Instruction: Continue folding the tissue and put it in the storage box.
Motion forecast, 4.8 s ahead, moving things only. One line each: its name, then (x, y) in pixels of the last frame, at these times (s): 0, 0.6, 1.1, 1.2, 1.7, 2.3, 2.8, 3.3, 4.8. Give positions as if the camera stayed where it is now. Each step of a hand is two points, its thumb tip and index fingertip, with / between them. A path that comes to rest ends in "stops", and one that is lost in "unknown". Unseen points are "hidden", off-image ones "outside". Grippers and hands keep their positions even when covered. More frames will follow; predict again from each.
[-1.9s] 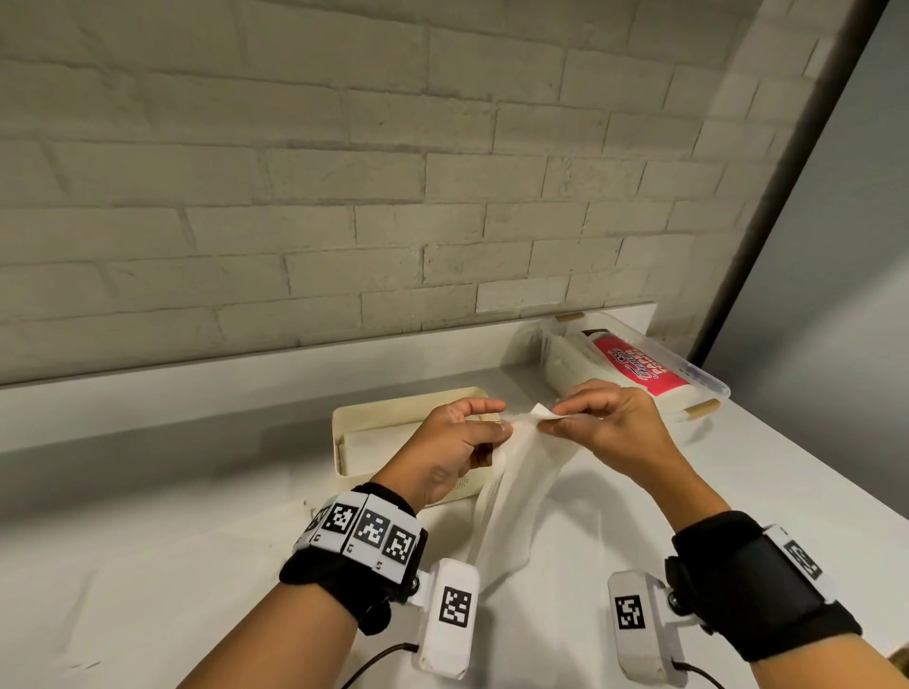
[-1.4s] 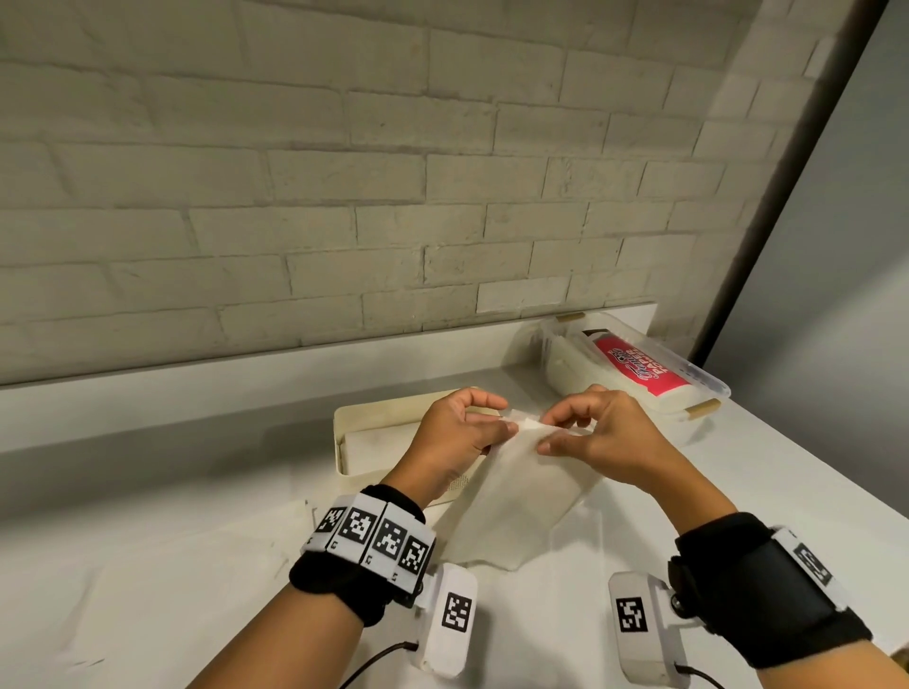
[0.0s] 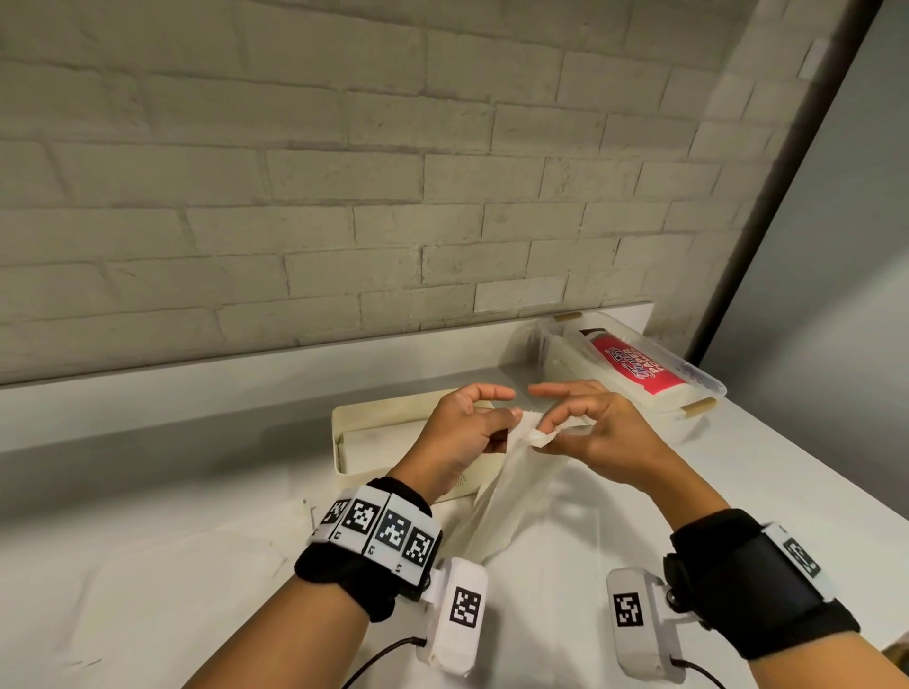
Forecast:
white folded tissue: (508, 490) (513, 481) (536, 458) (543, 452) (465, 424) (407, 413) (418, 433) (407, 438) (383, 409)
left hand: (520, 412)/(517, 396) (512, 421)/(511, 406) (534, 444)/(527, 444) (539, 465)/(524, 446) (429, 420)/(417, 417) (357, 400)/(349, 381) (369, 415)/(362, 392) (373, 408)/(369, 399) (358, 420)/(373, 413)
right hand: (530, 446)/(534, 436) (527, 418)/(534, 411) (536, 401)/(544, 398) (538, 396)/(549, 392) (514, 363)/(528, 350) (476, 380)/(455, 379) (481, 422)/(463, 411) (454, 427)/(451, 407) (375, 444)/(372, 442)

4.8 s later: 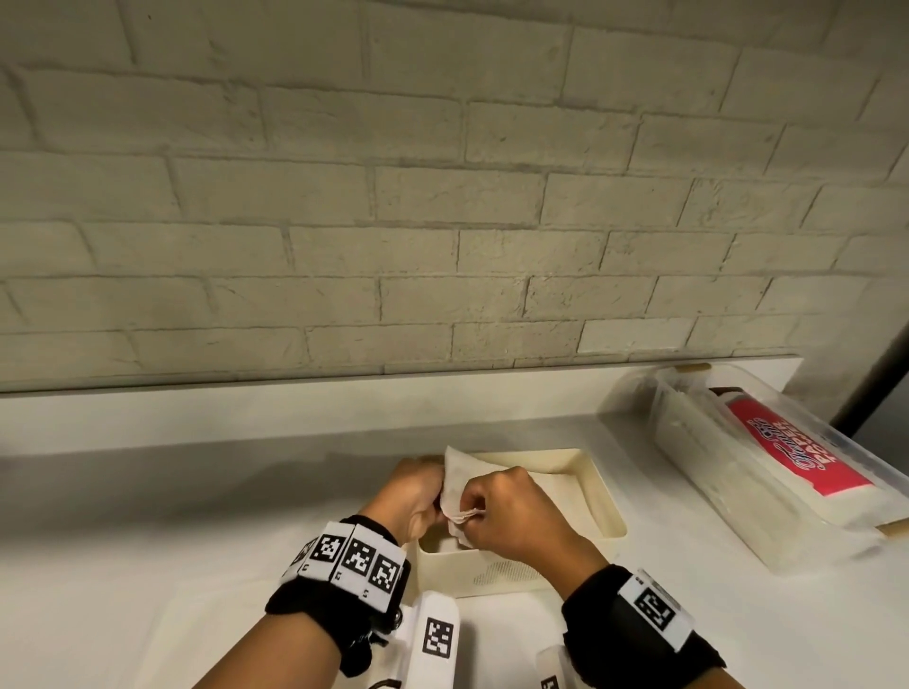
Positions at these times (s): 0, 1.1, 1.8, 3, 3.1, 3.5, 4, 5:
white folded tissue: (476, 476) (526, 506) (516, 516) (506, 514) stops
white folded tissue: (502, 648) (502, 648) (502, 648) (502, 648) outside outside outside outside
left hand: (443, 479)/(462, 475) (445, 487)/(433, 441) (461, 508)/(455, 503) outside/(560, 639) outside/(585, 647) (721, 658)/(704, 682) outside (728, 600)/(730, 578)
right hand: (462, 516)/(459, 511) (564, 484)/(560, 450) (567, 521)/(568, 516) outside outside (764, 667)/(761, 646) outside (733, 593)/(794, 527)

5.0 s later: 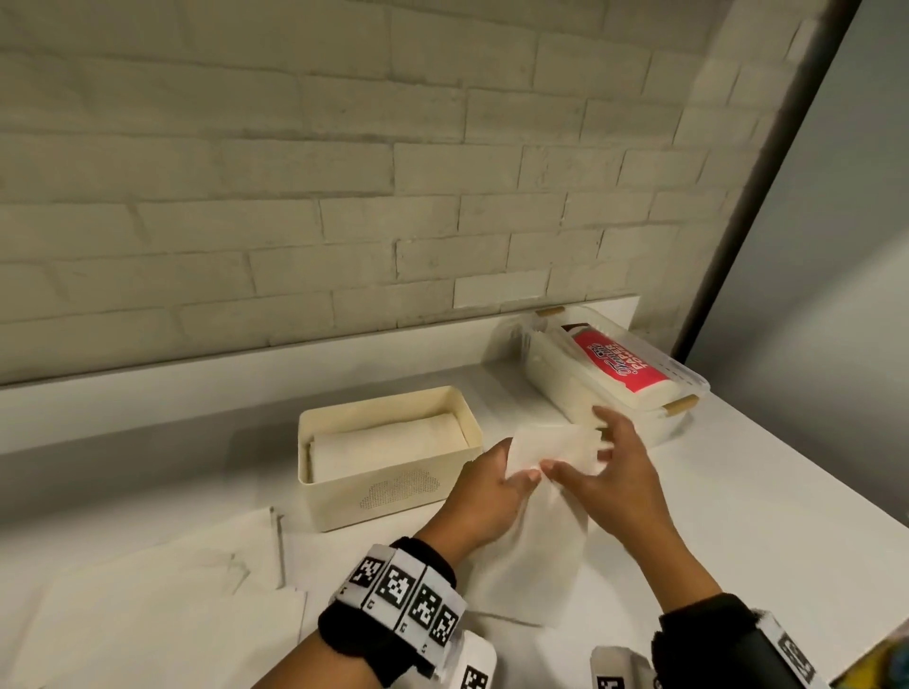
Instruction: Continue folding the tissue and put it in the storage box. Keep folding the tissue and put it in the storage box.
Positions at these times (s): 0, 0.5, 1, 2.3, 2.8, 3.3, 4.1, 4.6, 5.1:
white folded tissue: (540, 523) (422, 413) (383, 438) stops
white folded tissue: (206, 642) (206, 642) (206, 642) (206, 642) (206, 642) outside outside (267, 644) (272, 644)
left hand: (539, 464)/(543, 450) (366, 426)/(370, 409) (318, 423)/(324, 421) (192, 610)/(180, 590) outside/(175, 678) (198, 654)/(160, 648) (209, 587)/(207, 574) (238, 583)/(254, 541) (238, 576)/(252, 549)
right hand: (542, 459)/(586, 406) (474, 359)/(475, 317) (443, 406)/(437, 414) (268, 586)/(275, 557) (266, 654)/(293, 601) (311, 593)/(297, 607) (273, 614)/(285, 596) (280, 557)/(327, 506) (294, 545)/(322, 538)

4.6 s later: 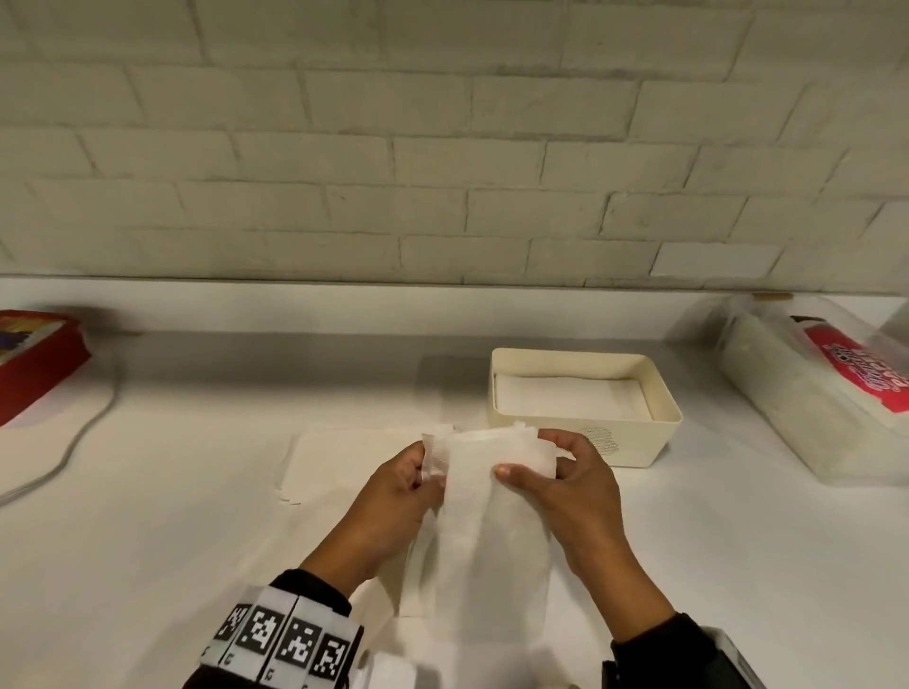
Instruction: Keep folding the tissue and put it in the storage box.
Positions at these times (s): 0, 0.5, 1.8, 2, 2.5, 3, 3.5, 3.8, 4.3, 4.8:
white folded tissue: (486, 533) (489, 535) (480, 528) (484, 534) (483, 529) (492, 522) (515, 522) (510, 530) stops
left hand: (450, 477)/(467, 447) (450, 471)/(462, 453) (432, 438)/(431, 460) (432, 430)/(435, 424) (445, 440)/(465, 453) (422, 431)/(425, 411) (436, 437)/(464, 434) (470, 441)/(474, 440) (489, 447)/(490, 448) (486, 444)/(497, 438)
right hand: (493, 467)/(532, 436) (504, 460)/(529, 463) (501, 479)/(527, 474) (511, 469)/(516, 455) (508, 439)/(520, 436) (524, 427)/(540, 419) (528, 426)/(533, 420) (513, 423)/(528, 417) (499, 421)/(526, 426) (490, 448)/(489, 436)

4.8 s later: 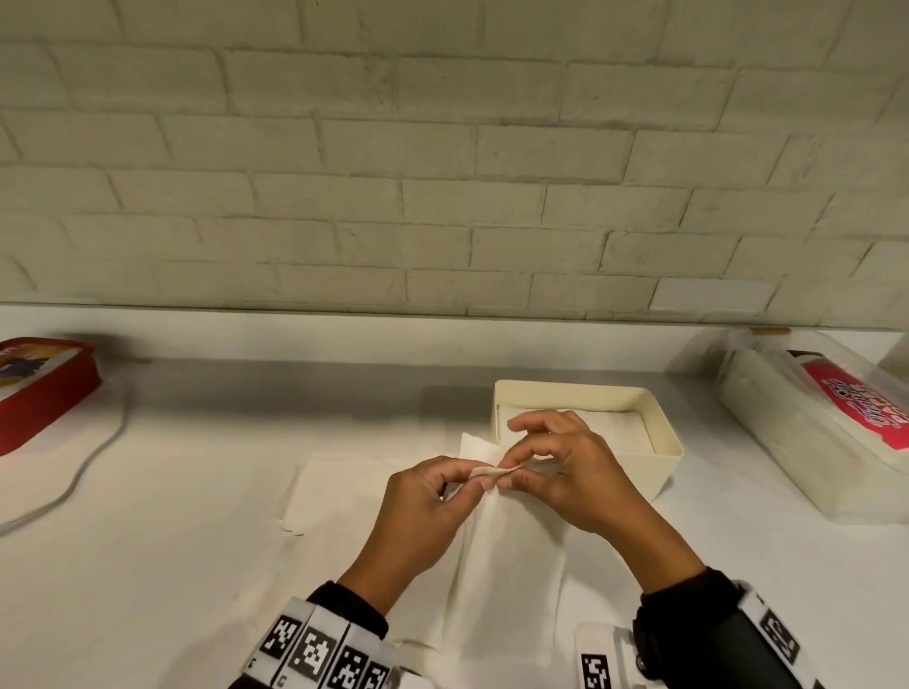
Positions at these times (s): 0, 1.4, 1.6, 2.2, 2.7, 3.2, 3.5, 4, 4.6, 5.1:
white folded tissue: (508, 561) (490, 549) (488, 545) (499, 552) (497, 560) (491, 564) (497, 568) (490, 542) (501, 517) (545, 474)
left hand: (490, 478)/(501, 472) (484, 466)/(487, 458) (476, 458)/(474, 451) (463, 458)/(467, 458) (467, 470)/(475, 470) (484, 481)/(490, 479) (504, 489)/(488, 476) (469, 461)/(474, 451) (489, 435)/(506, 428) (528, 433)/(520, 415)
right hand: (494, 482)/(492, 470) (496, 479)/(520, 446) (507, 485)/(535, 423) (517, 467)/(543, 436) (528, 474)/(551, 476) (504, 483)/(533, 482) (492, 475)/(523, 471) (530, 478)/(534, 474) (506, 438)/(518, 438) (554, 373)/(569, 381)

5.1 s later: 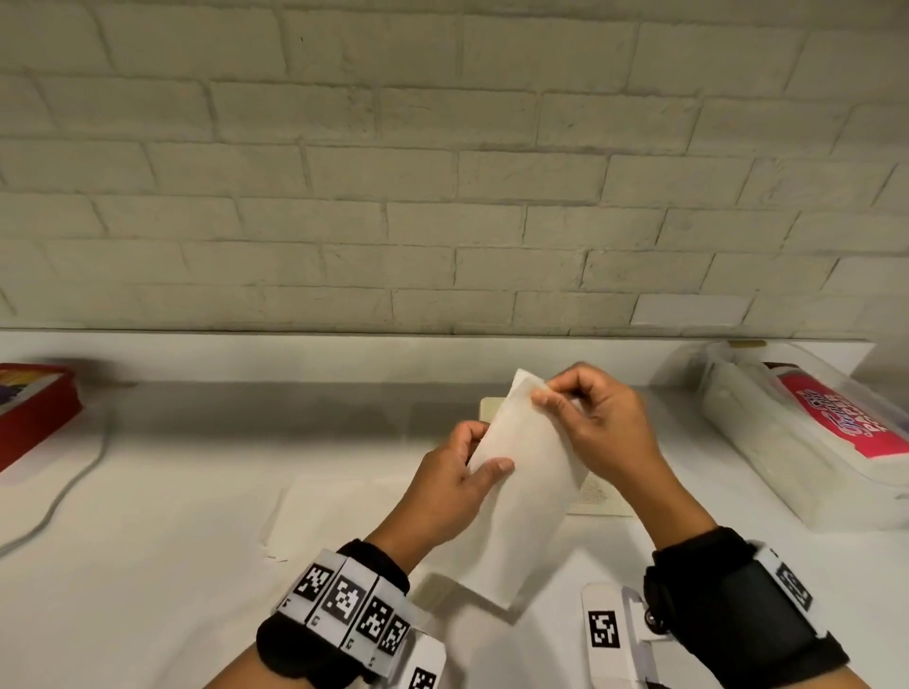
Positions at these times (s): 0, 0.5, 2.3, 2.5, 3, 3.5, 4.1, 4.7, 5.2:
white folded tissue: (518, 494) (586, 463) (560, 438) (565, 438) (555, 446) stops
white folded tissue: (325, 575) (325, 575) (325, 575) (325, 575) (325, 575) (325, 575) (325, 575) (355, 600) (344, 594)
left hand: (509, 451)/(501, 433) (538, 431)/(540, 431) (502, 410)/(496, 414) (500, 414)/(498, 418) (486, 413)/(487, 408) (396, 512)/(382, 498) (351, 581)/(309, 542) (359, 588)/(357, 581) (347, 552)/(333, 543)
right hand: (532, 391)/(546, 400) (616, 354)/(629, 363) (614, 446)/(610, 436) (605, 447)/(604, 444) (606, 458)/(598, 455) (464, 488)/(463, 468) (424, 590)/(424, 568) (401, 570)/(409, 478) (396, 540)/(410, 524)

